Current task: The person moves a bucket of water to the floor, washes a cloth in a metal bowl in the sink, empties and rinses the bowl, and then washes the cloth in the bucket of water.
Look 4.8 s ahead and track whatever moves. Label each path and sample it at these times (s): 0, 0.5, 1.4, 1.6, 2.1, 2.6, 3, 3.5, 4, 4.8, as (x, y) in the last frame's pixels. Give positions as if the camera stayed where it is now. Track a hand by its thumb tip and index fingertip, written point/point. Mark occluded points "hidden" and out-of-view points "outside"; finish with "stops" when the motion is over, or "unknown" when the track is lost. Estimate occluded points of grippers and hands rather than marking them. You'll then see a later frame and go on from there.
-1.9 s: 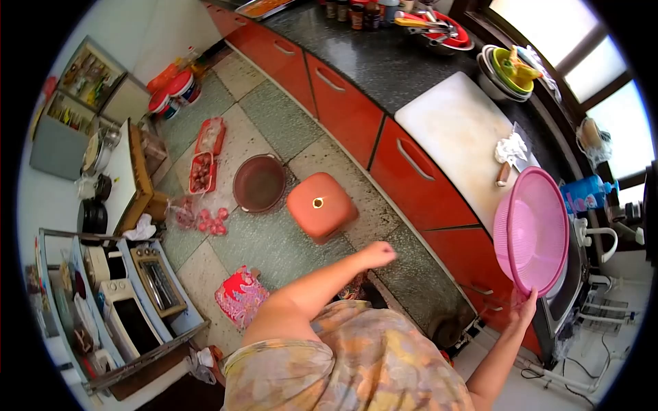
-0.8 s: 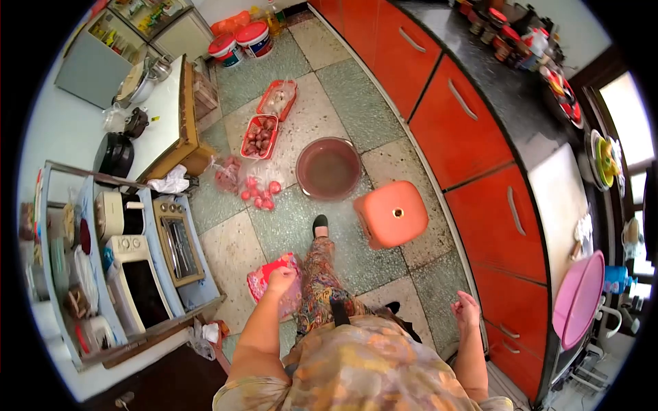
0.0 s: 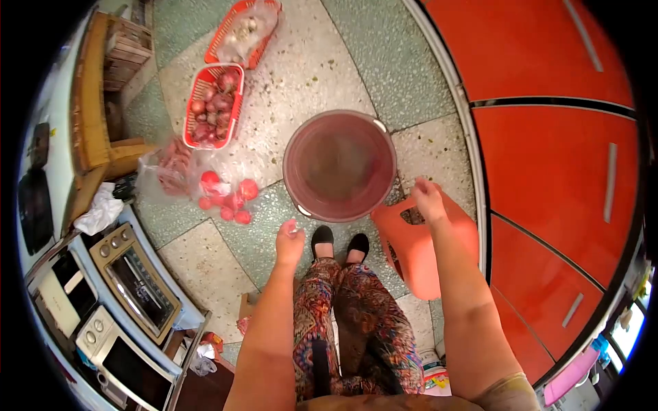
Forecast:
maroon plastic bucket: (339, 165) (338, 162) (415, 308) (437, 321) (464, 309) (468, 300) (465, 317) stops
left hand: (302, 230)/(294, 221) (288, 191)/(295, 186) (284, 291)/(302, 275) (359, 279)/(371, 272) (445, 256)/(447, 263) (471, 253)/(468, 256) (429, 309)/(421, 308) (449, 356)/(450, 342) (486, 405)/(491, 395) (522, 373)/(525, 366)
right hand: (411, 187)/(416, 180) (389, 139)/(389, 137) (478, 330)/(477, 312) (475, 351)/(475, 340) (473, 343)/(473, 336) (463, 333)/(459, 326) (413, 387)/(411, 382) outside/(388, 410) outside outside

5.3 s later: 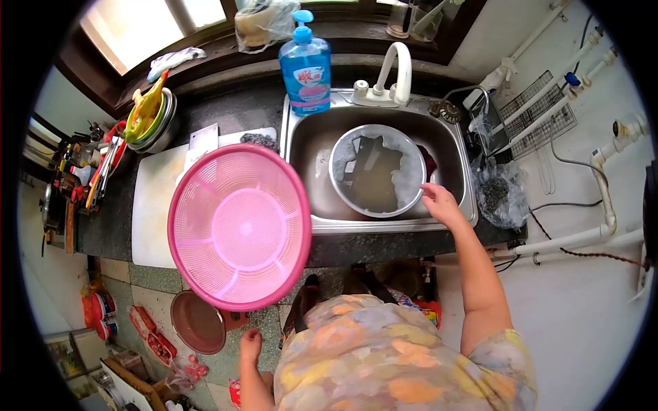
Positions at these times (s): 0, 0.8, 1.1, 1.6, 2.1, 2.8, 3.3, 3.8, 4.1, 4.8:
metal bowl: (377, 171) (375, 170) (371, 165) (370, 165) (371, 169) (375, 170) (364, 172) stops
dark red cloth: (428, 162) (428, 162) (428, 162) (428, 162) (428, 162) (421, 156) (441, 145) (372, 168) (369, 181) (391, 168)
left hand: (259, 333)/(258, 330) (284, 351)/(282, 347) (281, 346)/(280, 342) (295, 320)/(293, 314) (366, 200)/(361, 200) (367, 186)/(369, 190) (352, 189)/(352, 193) (353, 199)/(340, 191) (354, 200)/(342, 192) (376, 194)/(358, 175)
right hand: (423, 197)/(422, 188) (413, 190)/(413, 192) (411, 182)/(410, 184) (408, 179)/(406, 184) (401, 197)/(396, 198) (418, 186)/(417, 166) (454, 137)/(448, 128) (398, 156)/(381, 144) (385, 173)/(377, 159) (413, 151)/(396, 145)

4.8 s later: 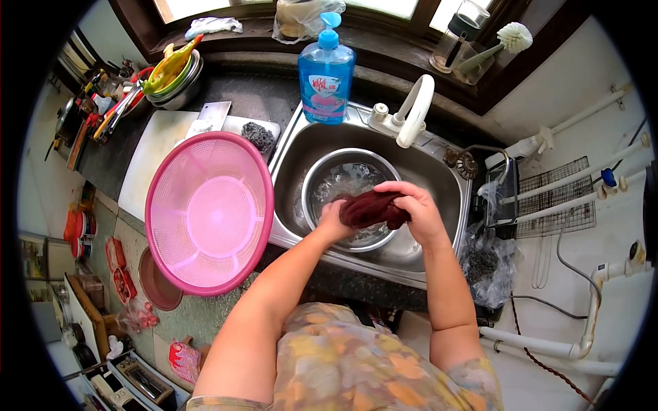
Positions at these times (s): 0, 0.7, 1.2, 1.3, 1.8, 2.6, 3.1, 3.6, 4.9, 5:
dark red cloth: (372, 210) (368, 201) (354, 204) (350, 204) (338, 204) (350, 208) (354, 198) (347, 199) (354, 197) (363, 193)
left hand: (355, 227)/(345, 200) (321, 187)/(318, 189) (314, 193)/(312, 186) (319, 202)/(316, 191) (336, 212)/(327, 199) (356, 184)/(363, 194) (349, 180)/(354, 192) (338, 210)/(326, 188) (351, 185)/(357, 192) (352, 181)/(362, 188)
right hand: (397, 202)/(380, 190) (428, 196)/(416, 170) (398, 204)/(389, 189) (386, 206)/(377, 191) (352, 214)/(350, 200) (340, 213)/(347, 198) (371, 165)/(363, 172) (363, 215)/(362, 193) (346, 195)/(353, 186) (353, 185)/(357, 182)

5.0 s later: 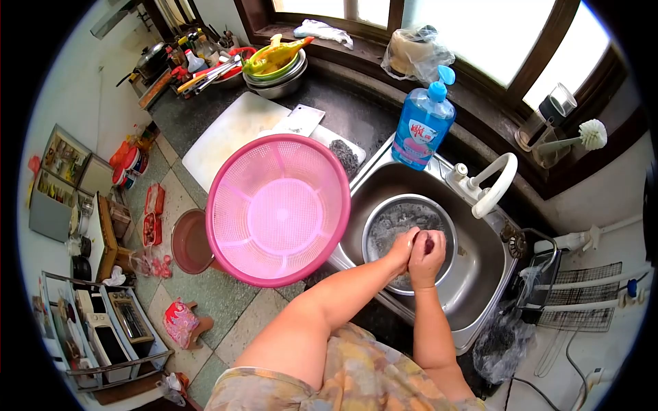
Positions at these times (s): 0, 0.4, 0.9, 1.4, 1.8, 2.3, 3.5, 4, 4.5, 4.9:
dark red cloth: (428, 246) (422, 246) (406, 248) (443, 245) (410, 245) (431, 250) (413, 249) (411, 252) (427, 276) (408, 265)
left hand: (418, 229)/(424, 239) (413, 228)/(401, 233) (388, 257)/(398, 242) (452, 237)/(445, 228) (392, 257)/(401, 250) (445, 246)/(452, 235) (403, 230)/(418, 253) (412, 247)/(412, 248) (427, 273)/(421, 284) (410, 287)/(404, 267)
right hand: (421, 235)/(425, 234) (445, 229)/(438, 233) (412, 268)/(410, 256) (452, 274)/(451, 267) (444, 286)/(445, 279) (417, 270)/(439, 244) (418, 263)/(421, 244) (427, 267)/(434, 256) (439, 256)/(439, 245) (420, 249)/(423, 242)

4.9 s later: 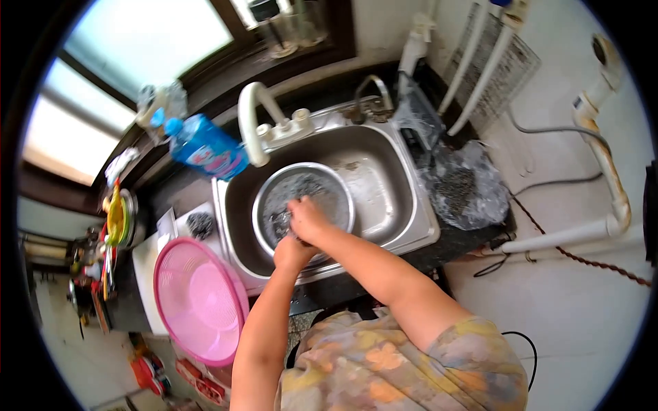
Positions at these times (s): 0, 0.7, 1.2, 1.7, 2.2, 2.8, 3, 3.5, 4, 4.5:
dark red cloth: (301, 236) (290, 227) (300, 233) (302, 230) (299, 229) (295, 228) (294, 227) (405, 197) (442, 203) (442, 203)
left hand: (319, 248)/(304, 238) (291, 228)/(300, 225) (293, 231)/(308, 236) (308, 232)/(306, 234) (310, 233)/(307, 235) (313, 238)/(307, 239) (315, 239)/(299, 237) (331, 254)/(325, 233) (289, 271)/(280, 258) (281, 280)/(274, 268)
right hand: (295, 216)/(292, 209) (281, 211)/(276, 186) (282, 204)/(276, 199) (273, 213)/(275, 212) (273, 219)/(277, 217) (288, 213)/(290, 212) (280, 217)/(287, 198) (402, 211)/(413, 171) (393, 207)/(391, 188) (345, 209)/(353, 213)

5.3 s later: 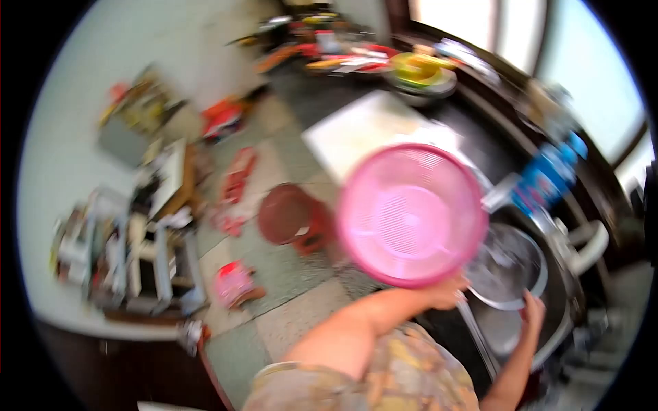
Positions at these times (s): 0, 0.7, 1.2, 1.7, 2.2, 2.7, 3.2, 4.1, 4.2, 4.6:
metal bowl: (503, 266) (496, 281) (503, 272) (501, 277) (502, 267) (511, 276) (536, 277) (543, 303) (544, 307) (541, 311)
right hand: (526, 290)/(525, 297) (518, 307)/(516, 316) (519, 302)/(516, 308) (515, 309)/(513, 317) (522, 293)/(520, 298) (532, 285)/(531, 292) (534, 302)/(535, 300) (553, 323)/(555, 328) (555, 324)/(557, 329) (560, 329)/(559, 337)

